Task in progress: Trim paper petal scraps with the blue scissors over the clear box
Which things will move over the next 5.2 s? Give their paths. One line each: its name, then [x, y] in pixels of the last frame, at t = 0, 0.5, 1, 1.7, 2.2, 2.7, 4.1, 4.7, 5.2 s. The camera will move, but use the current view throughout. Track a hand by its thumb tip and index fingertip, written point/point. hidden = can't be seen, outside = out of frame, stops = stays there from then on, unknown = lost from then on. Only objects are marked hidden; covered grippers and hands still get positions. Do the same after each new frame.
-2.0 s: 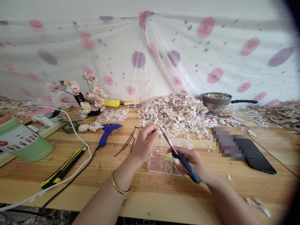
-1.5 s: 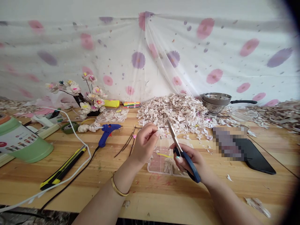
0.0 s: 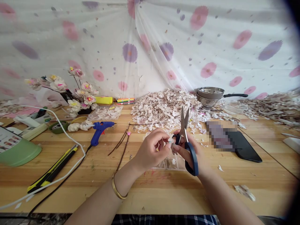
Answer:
blue-handled scissors: [187, 143] [178, 148] [177, 150] [178, 151] [177, 151] [176, 151] [178, 151] [181, 154] [181, 154]
small white paper petal: [171, 142] [160, 130] [158, 128] [158, 129] [157, 129] [156, 129] [156, 130] [157, 132] [158, 133]
left hand: [170, 144]/[171, 144] [160, 134]/[161, 133] [158, 133]/[158, 134] [158, 134]/[158, 134] [157, 134]/[156, 134] [157, 135]/[154, 135] [157, 133]/[156, 137] [158, 135]/[157, 141] [157, 137]/[157, 141]
right hand: [172, 145]/[173, 134] [174, 150]/[165, 146] [170, 154]/[166, 150] [172, 155]/[165, 151] [170, 155]/[165, 152] [169, 156]/[166, 153] [173, 158]/[167, 152] [179, 162]/[168, 155] [175, 163]/[170, 157]

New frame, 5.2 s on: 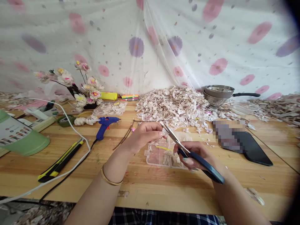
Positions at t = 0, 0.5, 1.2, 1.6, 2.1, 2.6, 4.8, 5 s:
small white paper petal: [165, 131] [165, 131] [166, 132] [167, 132] [166, 133] [166, 132] [153, 123] [104, 71]
left hand: [165, 134]/[164, 138] [167, 134]/[164, 137] [167, 137]/[163, 139] [169, 138]/[165, 139] [168, 139]/[165, 140] [170, 138]/[164, 139] [157, 118]/[159, 121] [107, 75]/[112, 82]

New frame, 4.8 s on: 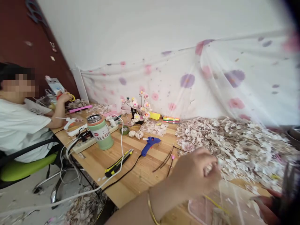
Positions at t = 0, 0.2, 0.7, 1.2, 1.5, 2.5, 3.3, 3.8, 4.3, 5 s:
blue-handled scissors: hidden hidden hidden outside outside outside outside outside outside [286, 204]
small white paper petal: [209, 169] [164, 106] hidden hidden hidden hidden hidden hidden hidden hidden
larger white paper petal scrap: hidden hidden hidden hidden hidden hidden hidden hidden [197, 124] [231, 186]
left hand: [216, 165]/[217, 168] [167, 109]/[167, 113] unknown

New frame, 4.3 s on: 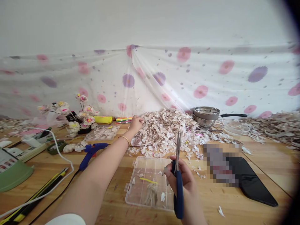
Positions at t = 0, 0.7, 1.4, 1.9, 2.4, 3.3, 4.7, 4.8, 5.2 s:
blue-handled scissors: [178, 173] [171, 158] [164, 169] [163, 171] [164, 170] [161, 174] [165, 170] [165, 169] [177, 158]
larger white paper petal scrap: [141, 119] [152, 161] [154, 164] [153, 164] [153, 165] [151, 165] [154, 165] [154, 164] [171, 157]
left hand: [145, 117]/[144, 116] [153, 161]/[153, 160] [153, 168]/[152, 168] [151, 169]/[150, 174] [150, 170]/[149, 173] [149, 170]/[152, 173] [153, 172]/[155, 174] [152, 171]/[156, 172] [172, 223]/[175, 215]
right hand: [166, 167]/[169, 157] [161, 153]/[167, 146] [155, 172]/[158, 159] [155, 172]/[158, 159] [157, 171]/[159, 159] [157, 175]/[156, 162] [160, 170]/[161, 158] [160, 169]/[161, 158] [169, 157]/[175, 149]

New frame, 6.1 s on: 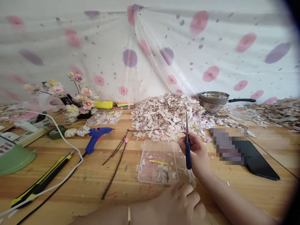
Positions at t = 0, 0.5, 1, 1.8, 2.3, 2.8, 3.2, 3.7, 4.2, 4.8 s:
blue-handled scissors: [187, 142] [184, 149] [178, 153] [180, 150] [181, 160] [175, 169] [174, 168] [174, 168] stops
larger white paper petal scrap: [180, 140] [170, 142] [167, 149] [167, 149] [151, 133] [151, 136] [152, 136] [153, 138] [152, 136] [151, 138]
left hand: [199, 208]/[194, 211] [163, 148]/[168, 148] [171, 152]/[169, 150] [171, 151]/[169, 154] [154, 135]/[153, 138] [156, 137]/[154, 139] [156, 137]/[153, 139] [158, 139]/[155, 140] [156, 138]/[153, 139] [155, 138]/[153, 139]
right hand: [179, 141]/[183, 135] [176, 147]/[180, 137] [173, 153]/[173, 142] [173, 151]/[175, 141] [172, 158]/[167, 148] [165, 168]/[160, 161] [165, 168]/[160, 161] [166, 167]/[160, 159] [162, 167]/[160, 160] [162, 166]/[160, 161]

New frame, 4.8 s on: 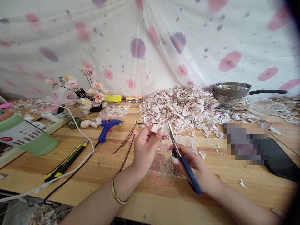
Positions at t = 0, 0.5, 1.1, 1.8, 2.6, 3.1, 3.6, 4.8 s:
blue-handled scissors: [181, 159] [182, 158] [182, 157] [183, 154] [185, 153] [188, 150] [198, 150] [189, 152]
larger white paper petal scrap: [159, 129] [159, 130] [158, 128] [157, 126] [157, 126] [159, 127] [162, 132] [178, 153]
left hand: [164, 129]/[162, 131] [164, 130]/[160, 130] [163, 129]/[160, 129] [162, 128]/[159, 128] [162, 127]/[159, 128] [163, 128]/[160, 130] [167, 136]/[164, 137] [184, 153]/[178, 156]
right hand: [171, 157]/[168, 153] [171, 157]/[169, 152] [170, 157]/[168, 152] [172, 155]/[170, 153] [174, 154]/[172, 154] [178, 154]/[178, 157] [188, 154]/[188, 157] [182, 156]/[180, 155]

